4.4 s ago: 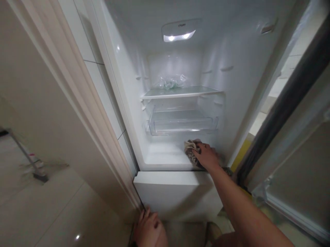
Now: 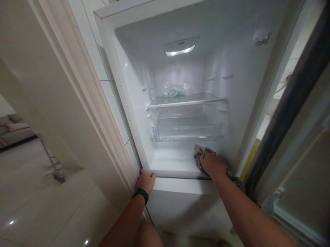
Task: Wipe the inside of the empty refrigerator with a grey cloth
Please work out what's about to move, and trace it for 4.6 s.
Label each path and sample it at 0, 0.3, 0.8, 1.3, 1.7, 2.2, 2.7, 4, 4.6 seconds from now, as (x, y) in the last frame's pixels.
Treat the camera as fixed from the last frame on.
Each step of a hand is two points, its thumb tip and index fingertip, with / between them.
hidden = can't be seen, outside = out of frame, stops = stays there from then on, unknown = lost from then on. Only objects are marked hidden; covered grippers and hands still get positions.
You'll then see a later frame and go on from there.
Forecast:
grey patterned cloth: (204, 160) (200, 158) (193, 154) stops
right hand: (201, 155)/(206, 154) (194, 154)/(201, 151) (186, 149)/(191, 148) stops

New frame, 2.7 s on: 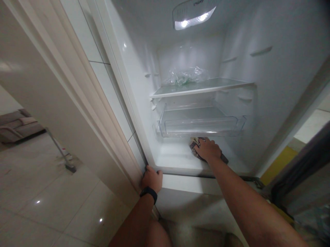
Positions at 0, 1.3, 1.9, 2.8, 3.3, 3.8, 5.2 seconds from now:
grey patterned cloth: (203, 150) (202, 149) (202, 150) (199, 149) (182, 149) (174, 155) (206, 153)
right hand: (196, 145)/(200, 142) (196, 145)/(200, 142) (195, 145)/(199, 142) (191, 147)/(195, 143) (177, 148)/(179, 144) (168, 155)/(170, 151) (200, 150)/(204, 148)

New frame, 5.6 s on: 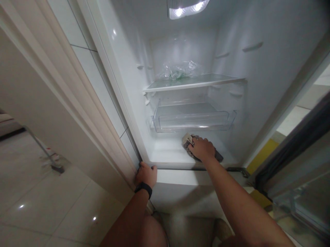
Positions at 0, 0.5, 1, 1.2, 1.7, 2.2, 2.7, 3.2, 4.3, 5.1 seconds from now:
grey patterned cloth: (196, 148) (181, 148) (168, 149) (165, 150) (174, 154) (207, 150) (190, 151) (164, 152) (208, 144) (167, 153)
right hand: (190, 144)/(194, 142) (174, 145)/(177, 142) (160, 148)/(163, 143) (156, 150)/(159, 146) (170, 156)/(170, 150) (201, 145)/(205, 143) (183, 147)/(185, 143) (156, 151)/(159, 147) (201, 139)/(205, 138) (164, 156)/(163, 150)

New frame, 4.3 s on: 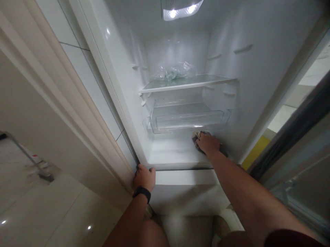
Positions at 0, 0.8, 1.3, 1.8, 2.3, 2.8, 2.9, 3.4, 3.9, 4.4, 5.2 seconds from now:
grey patterned cloth: (204, 143) (165, 154) (191, 152) (161, 157) (195, 152) (209, 151) (204, 152) (166, 154) (162, 156) (162, 158) (200, 149)
right hand: (198, 138)/(201, 137) (162, 157)/(160, 151) (184, 153)/(185, 148) (152, 162)/(153, 154) (190, 149)/(193, 143) (200, 146)/(204, 142) (195, 146)/(199, 141) (159, 153)/(162, 148) (153, 158)/(155, 153) (154, 161)/(156, 153) (194, 146)/(197, 140)

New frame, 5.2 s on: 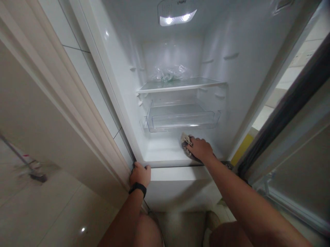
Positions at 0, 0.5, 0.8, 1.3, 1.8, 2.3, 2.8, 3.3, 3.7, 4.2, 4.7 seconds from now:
grey patterned cloth: (193, 148) (201, 146) (201, 146) (201, 147) (201, 146) (200, 147) (186, 146) (176, 147) (175, 148) (174, 152) (184, 150)
right hand: (188, 145)/(191, 139) (195, 142)/(199, 138) (196, 143)/(199, 139) (195, 142)/(199, 139) (195, 142)/(200, 139) (193, 143)/(197, 139) (179, 144)/(181, 139) (169, 145)/(172, 141) (168, 147)/(169, 141) (168, 154)/(169, 149) (180, 149)/(180, 142)

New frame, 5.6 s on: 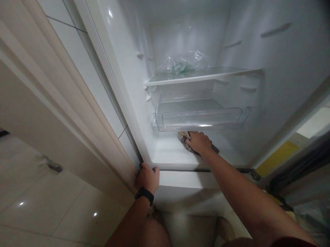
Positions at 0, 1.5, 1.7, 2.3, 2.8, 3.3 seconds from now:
grey patterned cloth: (193, 141) hidden hidden (168, 157) stops

